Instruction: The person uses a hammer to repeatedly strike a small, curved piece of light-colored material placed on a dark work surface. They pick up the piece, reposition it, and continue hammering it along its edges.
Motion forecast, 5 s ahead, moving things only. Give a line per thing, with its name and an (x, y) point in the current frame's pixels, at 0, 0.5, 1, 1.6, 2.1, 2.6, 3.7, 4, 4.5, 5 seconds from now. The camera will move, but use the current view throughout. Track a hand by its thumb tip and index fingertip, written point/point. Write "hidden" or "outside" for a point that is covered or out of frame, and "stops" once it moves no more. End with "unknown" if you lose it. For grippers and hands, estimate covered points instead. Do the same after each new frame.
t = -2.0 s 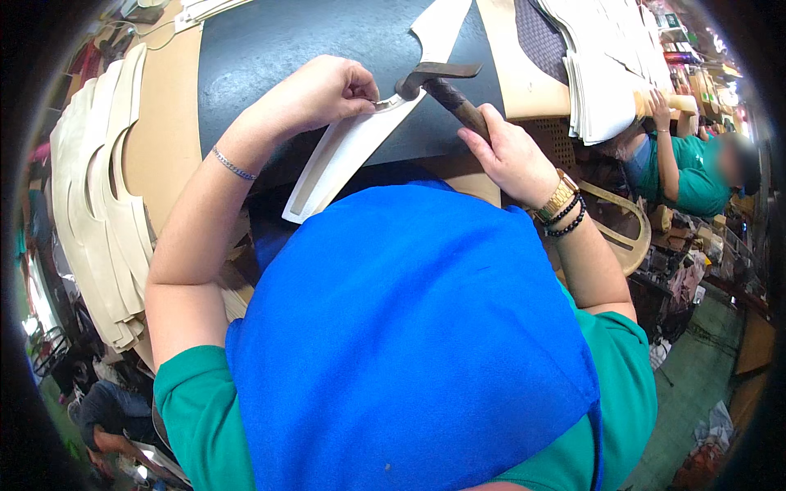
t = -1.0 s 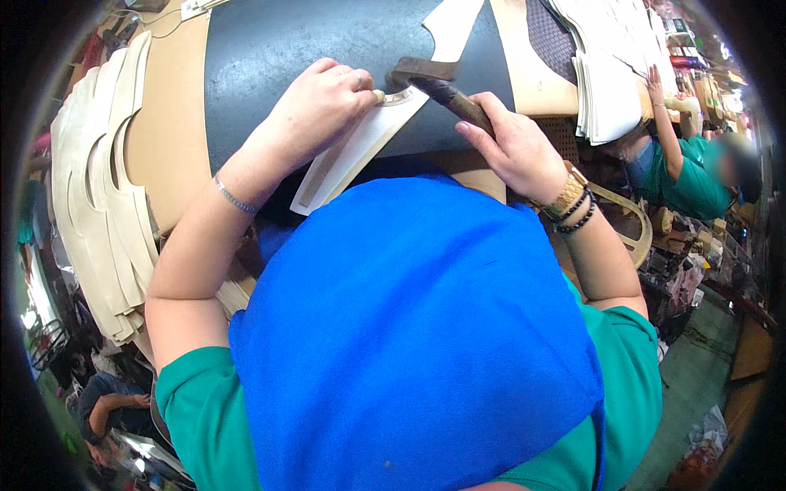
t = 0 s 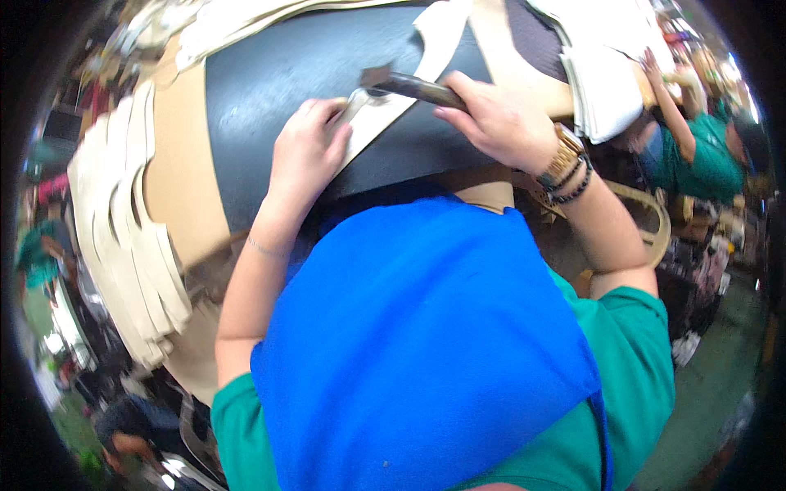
cobbler's hammer with wooden handle: (415, 87) (403, 33) (357, 41) (392, 17) (427, 103) (407, 76) (358, 133) (353, 135) (478, 56) (488, 63)
curved cream leather piece: (393, 106) (388, 112) (388, 112) (388, 112) (388, 116) (389, 111) (374, 124) (367, 141) (348, 117) (143, 214)
left hand: (345, 127)/(340, 109) (320, 115)/(305, 88) (553, 103)/(556, 50) (495, 135)/(512, 108) (348, 125)/(338, 107) (342, 132)/(348, 111) (308, 189)/(313, 171) (303, 195)/(302, 186) (286, 170)/(269, 149) (120, 186)/(118, 181)
right hand: (439, 109)/(454, 95) (447, 14)/(435, 2) (410, 40)/(398, 12) (439, 36)/(443, 17) (447, 137)/(462, 127) (425, 114)/(438, 97) (391, 159)/(397, 136) (380, 170)/(389, 146) (473, 90)/(461, 90) (488, 86)/(468, 89)

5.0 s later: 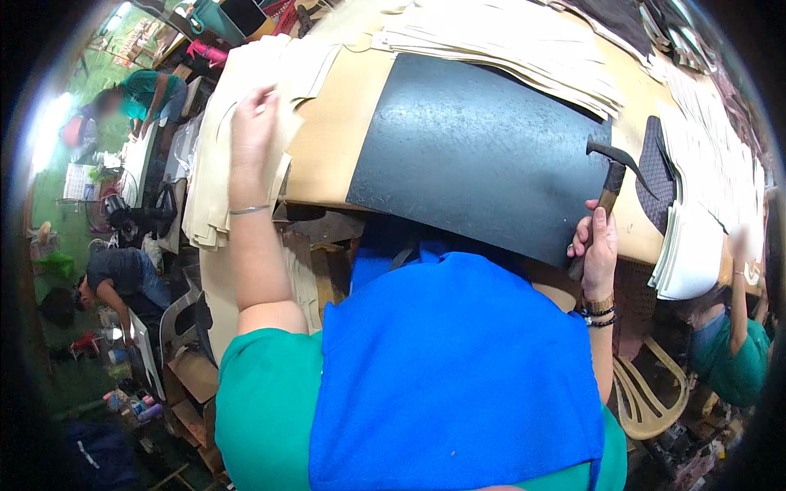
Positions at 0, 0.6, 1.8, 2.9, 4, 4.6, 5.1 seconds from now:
cobbler's hammer with wooden handle: (610, 189) (606, 187) (601, 196) (601, 195) (598, 167) (587, 177) (585, 183)
curved cream leather piece: hidden (503, 55) (502, 186) (496, 196) (489, 219) (488, 220) (483, 223)
left hand: (277, 98)/(276, 93) (485, 46)/(479, 37) (546, 163)/(542, 141) (564, 149)/(561, 142) (541, 167)/(544, 161) (526, 178)/(529, 169) (519, 182)/(518, 176)
right hand: (601, 208)/(585, 203) (596, 205)/(582, 202) (591, 221)/(604, 225) (591, 218)/(603, 224) (597, 190)/(608, 188) (584, 205)/(595, 203) (580, 211)/(592, 209)

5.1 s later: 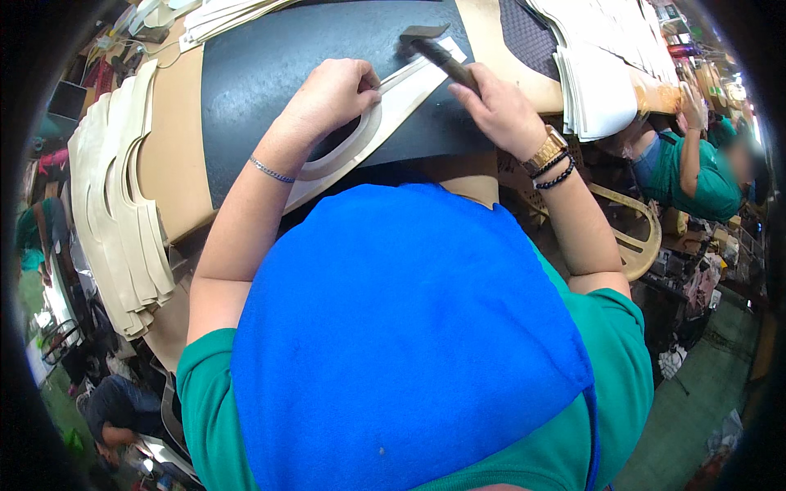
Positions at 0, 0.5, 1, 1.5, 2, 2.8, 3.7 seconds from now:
cobbler's hammer with wooden handle: (446, 63) (440, 63) (429, 86) (435, 91) (432, 90) (406, 70) (388, 75)
curved cream leather piece: (356, 152) (383, 119) (354, 112) (355, 114) (357, 109) (361, 105) (342, 111)
left hand: (374, 94)/(371, 89) (382, 126)/(367, 109) (344, 111)/(353, 93) (348, 107)/(334, 91) (362, 92)/(351, 85) (358, 101)/(347, 95) (334, 115)/(330, 105)
right hand: (453, 91)/(467, 85) (443, 97)/(457, 89) (438, 113)/(454, 105) (442, 116)/(460, 110) (440, 120)/(457, 111) (422, 95)/(437, 82) (409, 99)/(420, 83)

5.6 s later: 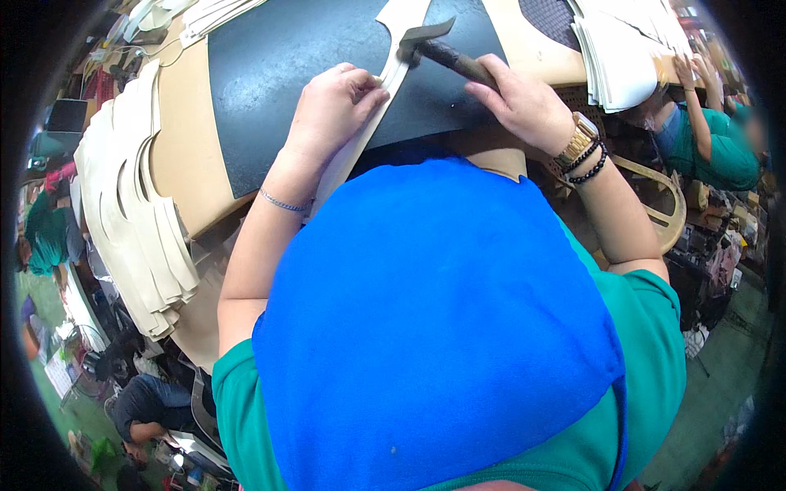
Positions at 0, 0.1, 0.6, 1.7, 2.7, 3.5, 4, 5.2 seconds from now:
cobbler's hammer with wooden handle: (451, 59) (445, 67) (428, 77) (418, 89) (391, 93) (406, 61) (377, 46) (333, 96)
curved cream leather piece: (388, 88) (388, 90) (380, 104) (374, 117) (368, 123) (377, 75) stops
left hand: (384, 95)/(374, 83) (383, 95)/(373, 81) (373, 105)/(364, 99) (349, 112)/(351, 102) (342, 147)/(328, 135) (334, 85)/(333, 76) (322, 98)/(331, 78) (288, 154)/(286, 140)
right hand: (467, 89)/(477, 73) (463, 99)/(475, 84) (448, 101)/(459, 84) (442, 117)/(459, 104) (420, 117)/(433, 97) (430, 86)/(446, 75) (399, 65)/(412, 54) (363, 111)/(367, 88)

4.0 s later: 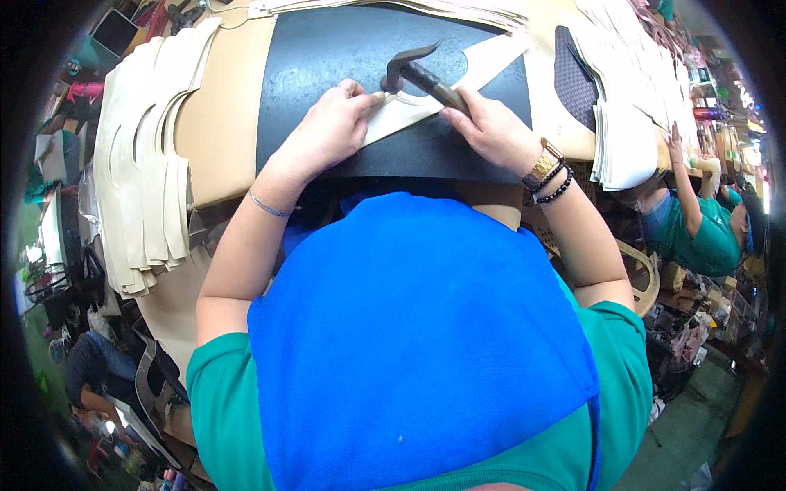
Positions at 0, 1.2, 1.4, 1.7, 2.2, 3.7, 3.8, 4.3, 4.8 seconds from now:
cobbler's hammer with wooden handle: (430, 85) (379, 116) (361, 124) (478, 82) (518, 85) (482, 41) (463, 22) (471, 46) (499, 79)
curved cream leather piece: (420, 108) (417, 110) (410, 101) (369, 105) (154, 139) hidden hidden hidden hidden
left hand: (365, 115)/(378, 99) (318, 156)/(320, 143) (315, 157)/(312, 148) (283, 143)/(271, 128) (199, 98)/(196, 88) (387, 17)/(382, 4) (388, 12)/(383, 2) (383, 26)/(379, 5) (368, 14)/outside
right hand: (445, 107)/(456, 101) (402, 139)/(410, 120) (386, 146)/(397, 129) (477, 117)/(473, 112) (515, 109)/(496, 110) (478, 70)/(485, 67) (465, 50)/(475, 49) (477, 67)/(487, 73) (500, 101)/(507, 110)

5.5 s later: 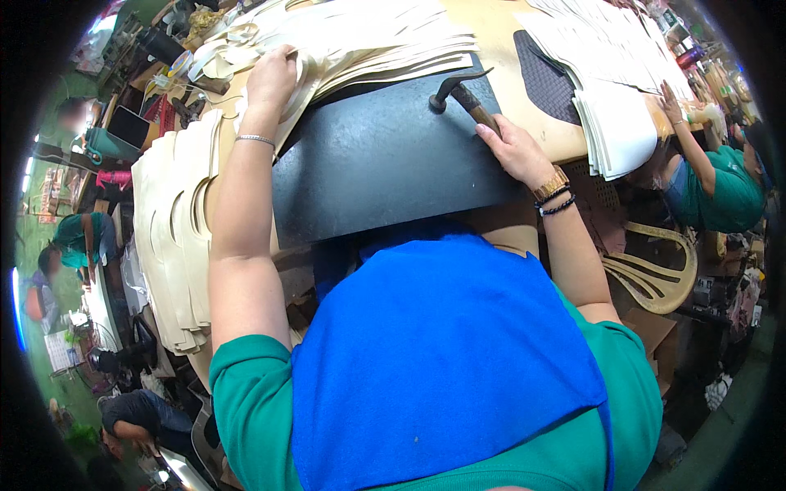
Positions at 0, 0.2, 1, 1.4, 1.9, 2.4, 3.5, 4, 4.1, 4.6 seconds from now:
cobbler's hammer with wooden handle: (472, 106) (470, 104) (504, 95) (535, 115) (547, 119) (503, 126) (487, 90) (471, 107) (476, 98) (462, 103)
curved cream leather piece: (305, 76) (296, 67) (356, 106) (385, 149) (375, 172) (406, 169) (410, 167) (405, 183) (404, 185) (427, 147)
left hand: (293, 52)/(290, 49) (278, 41)/(282, 44) (344, 123)/(337, 97) (371, 161)/(371, 128) (388, 188)/(386, 165) (436, 124)/(424, 99) (439, 116)/(438, 108) (421, 129)/(427, 117) (419, 131)/(423, 119) (433, 158)/(418, 138)
right hand: (479, 127)/(489, 131) (479, 126)/(489, 130) (504, 118)/(502, 126) (537, 139)/(538, 140) (545, 143)/(545, 138) (508, 152)/(522, 149) (493, 113)/(505, 111) (483, 125)/(496, 121) (483, 120)/(497, 116) (471, 131)/(483, 123)

